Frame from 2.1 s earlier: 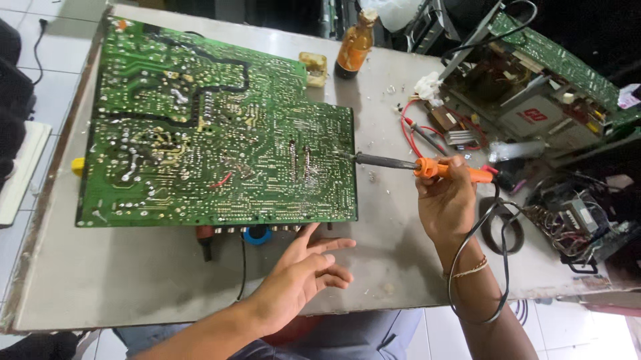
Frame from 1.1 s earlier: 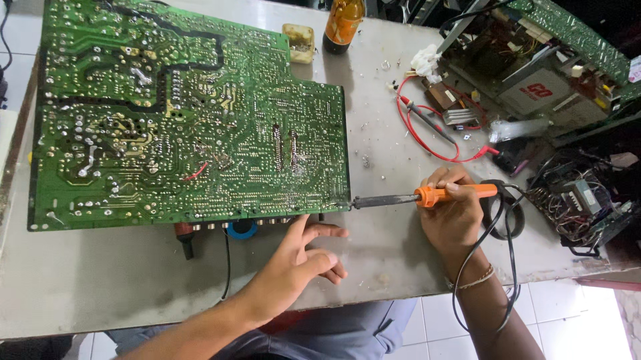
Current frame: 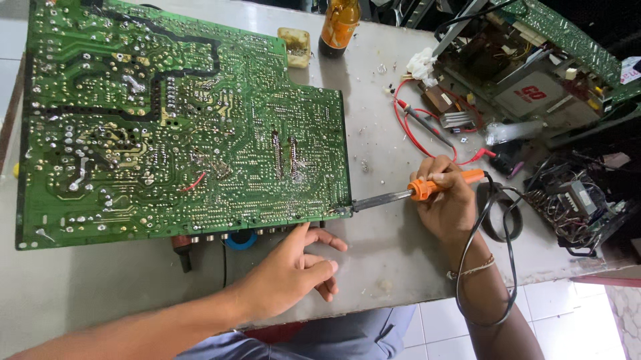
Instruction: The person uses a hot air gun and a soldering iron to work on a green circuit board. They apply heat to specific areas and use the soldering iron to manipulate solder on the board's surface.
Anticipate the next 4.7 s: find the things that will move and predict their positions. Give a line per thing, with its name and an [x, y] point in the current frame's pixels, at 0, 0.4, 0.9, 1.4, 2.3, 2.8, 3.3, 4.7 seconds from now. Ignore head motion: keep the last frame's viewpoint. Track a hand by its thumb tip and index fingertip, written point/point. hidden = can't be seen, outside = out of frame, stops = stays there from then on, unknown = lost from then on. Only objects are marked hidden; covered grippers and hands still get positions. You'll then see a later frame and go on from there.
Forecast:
orange-handled soldering iron: [419, 190] [422, 188] [423, 188] [423, 188] [419, 190] [418, 191] [418, 191] [435, 255]
right hand: [435, 179]/[440, 188] [439, 176]/[442, 184] [441, 174]/[441, 183] [442, 173]/[441, 182] [435, 180]/[441, 187] [432, 180]/[438, 184] [432, 181]/[437, 183] [465, 262]/[471, 268]

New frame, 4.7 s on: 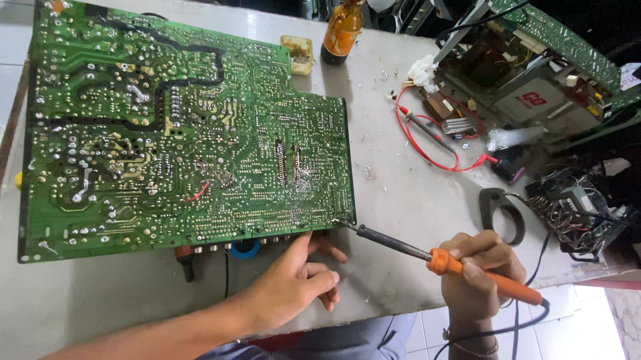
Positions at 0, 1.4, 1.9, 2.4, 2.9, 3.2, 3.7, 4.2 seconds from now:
orange-handled soldering iron: [439, 261] [423, 192] stops
left hand: [332, 277]/[339, 247] [319, 163]/[327, 108] [305, 131]/[306, 82] [293, 97]/[299, 73] [293, 95]/[301, 64] [304, 207]/[323, 129] [308, 236]/[324, 158] [317, 241]/[329, 182]
right hand: [469, 268]/[475, 275] [439, 181]/[446, 188] [437, 181]/[442, 188] stops

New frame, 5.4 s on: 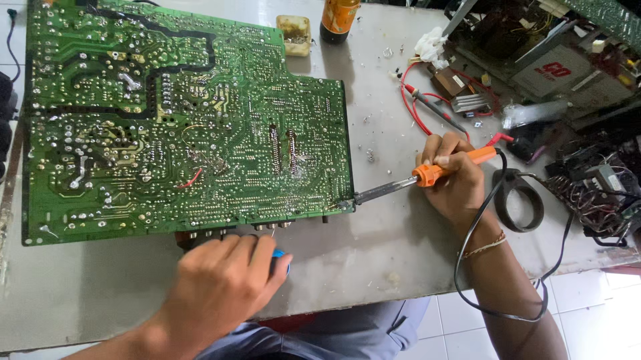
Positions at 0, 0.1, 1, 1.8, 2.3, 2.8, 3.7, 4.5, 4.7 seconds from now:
blue spool of solder wire: [278, 258] [285, 268] [284, 266] [325, 208] [329, 209] [337, 194] [335, 205] stops
left hand: [285, 250]/[261, 254] [280, 248]/[283, 234] [288, 247]/[306, 230] [302, 212]/[302, 221] [303, 212]/[305, 226] [310, 187]/[305, 217] [311, 209]/[314, 216] [312, 210]/[311, 219] [315, 214]/[313, 221]

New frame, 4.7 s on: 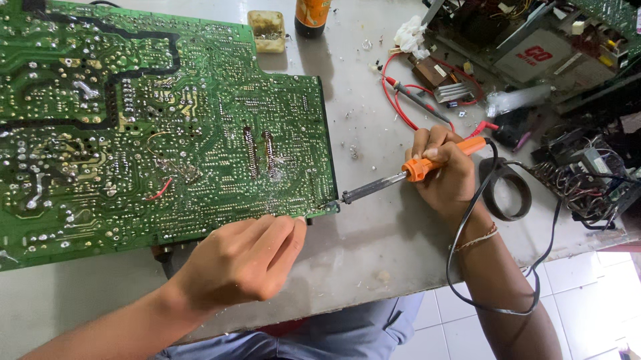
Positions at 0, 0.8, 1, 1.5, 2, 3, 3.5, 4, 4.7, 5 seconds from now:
blue spool of solder wire: [311, 213] [313, 214] [312, 214] [314, 214] [311, 213] [309, 230] [314, 226] [314, 225] [311, 226] [303, 223]
left hand: [292, 222]/[291, 229] [298, 226]/[291, 235] [294, 221]/[285, 241] [289, 225]/[290, 237] [291, 221]/[293, 226] [278, 228]/[268, 260] [283, 223]/[275, 255] [282, 224]/[275, 256] [286, 235]/[285, 250] [268, 232]/[277, 243]

